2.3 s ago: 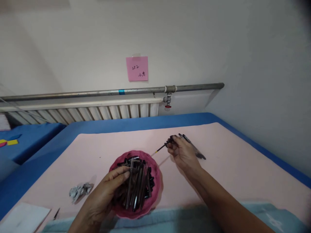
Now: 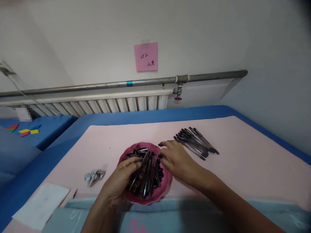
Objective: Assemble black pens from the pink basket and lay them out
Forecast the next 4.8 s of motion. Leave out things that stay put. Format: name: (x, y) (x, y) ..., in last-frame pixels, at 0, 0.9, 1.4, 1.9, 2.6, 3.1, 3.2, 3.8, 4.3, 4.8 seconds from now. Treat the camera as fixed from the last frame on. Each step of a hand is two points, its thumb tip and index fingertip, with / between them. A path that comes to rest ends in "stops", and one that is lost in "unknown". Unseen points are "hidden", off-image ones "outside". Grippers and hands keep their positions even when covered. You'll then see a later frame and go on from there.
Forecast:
translucent black pen: (140, 170) (137, 160) (134, 155) (134, 155) (135, 155) (131, 154) (131, 154) (134, 156) (137, 158) (137, 155)
left hand: (144, 162)/(145, 161) (135, 155)/(133, 155) (129, 151)/(127, 152) (129, 151)/(127, 151) (131, 152)/(128, 152) (128, 151)/(126, 152) (129, 151)/(126, 152) (131, 151)/(128, 152) (135, 153)/(133, 153) (133, 152)/(133, 152)
right hand: (163, 156)/(159, 157) (160, 162)/(160, 168) (155, 160)/(153, 163) (155, 161)/(153, 164) (155, 159)/(151, 163) (158, 176)/(156, 180) (157, 178)/(154, 181) (151, 165)/(149, 163) (152, 168)/(150, 169) (153, 161)/(153, 162)

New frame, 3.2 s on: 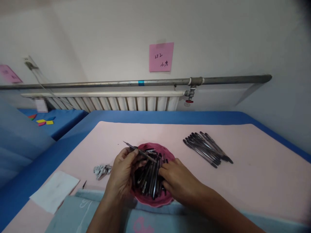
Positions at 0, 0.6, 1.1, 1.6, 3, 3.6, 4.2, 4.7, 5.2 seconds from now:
translucent black pen: (142, 153) (145, 155) (148, 157) (148, 155) (147, 155) (149, 157) (170, 143) stops
left hand: (139, 150)/(137, 151) (142, 150)/(139, 151) (146, 152)/(143, 152) (144, 151)/(143, 151) (145, 151)/(142, 151) (145, 151)/(143, 153) (127, 147)/(127, 146) (140, 164)/(142, 165) (138, 160)/(140, 161)
right hand: (166, 180)/(162, 182) (161, 165)/(160, 164) (163, 170)/(160, 170) (164, 163)/(164, 163) (162, 164)/(162, 165) (162, 168)/(163, 172) (170, 151)/(168, 148) stops

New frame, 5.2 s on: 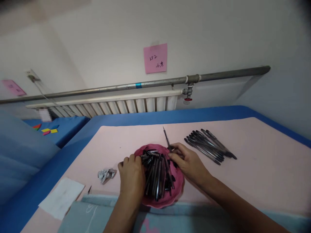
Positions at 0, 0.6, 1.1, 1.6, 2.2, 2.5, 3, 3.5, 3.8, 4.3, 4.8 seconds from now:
translucent black pen: (169, 145) (149, 166) (149, 166) (149, 166) (155, 167) (158, 169) (168, 147) (166, 147) (166, 148) (165, 148) (157, 166)
black pen grip tip: hidden (133, 152) (135, 153) (138, 154) (148, 157) (152, 160) (163, 135) (162, 137) (161, 137) (161, 138) (151, 159)
left hand: (140, 162)/(142, 163) (132, 149)/(131, 148) (132, 149)/(132, 147) (136, 148)/(135, 149) (147, 151)/(146, 151) (151, 153)/(151, 154) (133, 156)/(135, 155) (134, 167)/(137, 159) (138, 167)/(143, 163) (138, 167)/(141, 167) (137, 153)/(134, 153)
right hand: (170, 152)/(168, 149) (160, 177)/(154, 178) stops

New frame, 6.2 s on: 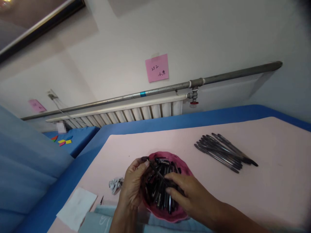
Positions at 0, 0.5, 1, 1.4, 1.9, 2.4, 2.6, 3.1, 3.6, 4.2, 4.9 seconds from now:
translucent black pen: (161, 176) (162, 175) (162, 176) (162, 176) (163, 176) (163, 176) (163, 177) (162, 177) (174, 161) (173, 163) (162, 179)
black pen grip tip: (153, 167) (154, 166) hidden hidden hidden hidden hidden (154, 167) (165, 150) (164, 151) (153, 171)
left hand: (150, 161)/(148, 159) (151, 160)/(151, 160) (150, 158)/(153, 160) (152, 160)/(153, 161) (154, 161)/(154, 161) (152, 160)/(154, 159) (153, 161)/(152, 162) (151, 160)/(152, 159) (139, 159)/(140, 157) (155, 166)/(158, 165) (141, 158)/(139, 155)
right hand: (169, 187)/(162, 185) (169, 185)/(163, 182) (169, 186)/(163, 184) (169, 186)/(164, 185) (169, 184)/(163, 184) (169, 185)/(164, 185) (168, 186)/(164, 187) (169, 185)/(162, 186) (177, 167)/(172, 164) (176, 168)/(171, 164) (171, 187)/(164, 186)

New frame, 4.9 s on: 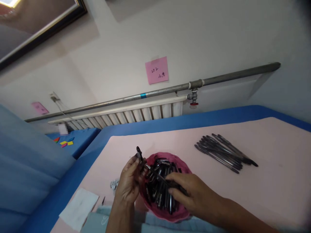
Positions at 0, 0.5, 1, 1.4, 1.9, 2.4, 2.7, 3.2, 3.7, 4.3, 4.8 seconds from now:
translucent black pen: (162, 179) (161, 174) (171, 168) (215, 163) (211, 159) (215, 164) stops
black pen cap: (140, 154) (147, 157) (159, 153) (200, 152) stops
translucent black pen barrel: hidden hidden hidden hidden hidden hidden hidden (161, 176) (154, 173) (158, 176) (169, 181)
thin black ink refill: hidden hidden hidden hidden hidden hidden hidden hidden hidden (175, 165) (183, 153)
left hand: (141, 158)/(140, 156) (150, 160)/(148, 160) (158, 163)/(156, 157) (155, 164)/(153, 160) (148, 162)/(146, 158) (158, 172)/(161, 172) (172, 186)/(168, 184) (161, 177)/(161, 180) (156, 171)/(155, 178) (161, 171)/(163, 174) (168, 179)/(174, 174)
right hand: (172, 187)/(164, 186) (170, 186)/(165, 185) (180, 176)/(173, 172) (226, 169)/(223, 170) (220, 165)/(219, 167) (198, 179)/(199, 186) (197, 176)/(197, 181) (189, 175)/(186, 179) (172, 174)/(170, 178) (176, 160)/(172, 158) (191, 141)/(195, 133)

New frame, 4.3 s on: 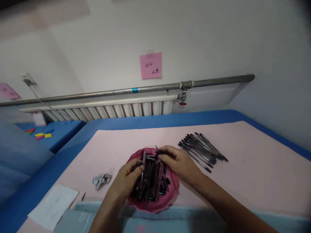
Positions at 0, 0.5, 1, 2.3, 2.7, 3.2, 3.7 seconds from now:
translucent black pen barrel: (143, 170) (153, 174) (153, 173) (140, 162) (139, 160) (145, 165) (159, 193)
thin black ink refill: (160, 159) (168, 148) (168, 149) hidden hidden hidden hidden
left hand: (146, 165)/(148, 168) (152, 173)/(158, 168) (153, 174)/(159, 172) (142, 161)/(143, 157) (140, 157)/(139, 156) (144, 160)/(142, 158) (159, 189)/(154, 183)
right hand: (162, 154)/(158, 153) (177, 137)/(181, 130) (177, 138)/(181, 130) (161, 161)/(155, 160) (157, 175)/(151, 170) (161, 177)/(159, 177) (177, 208)/(179, 217)

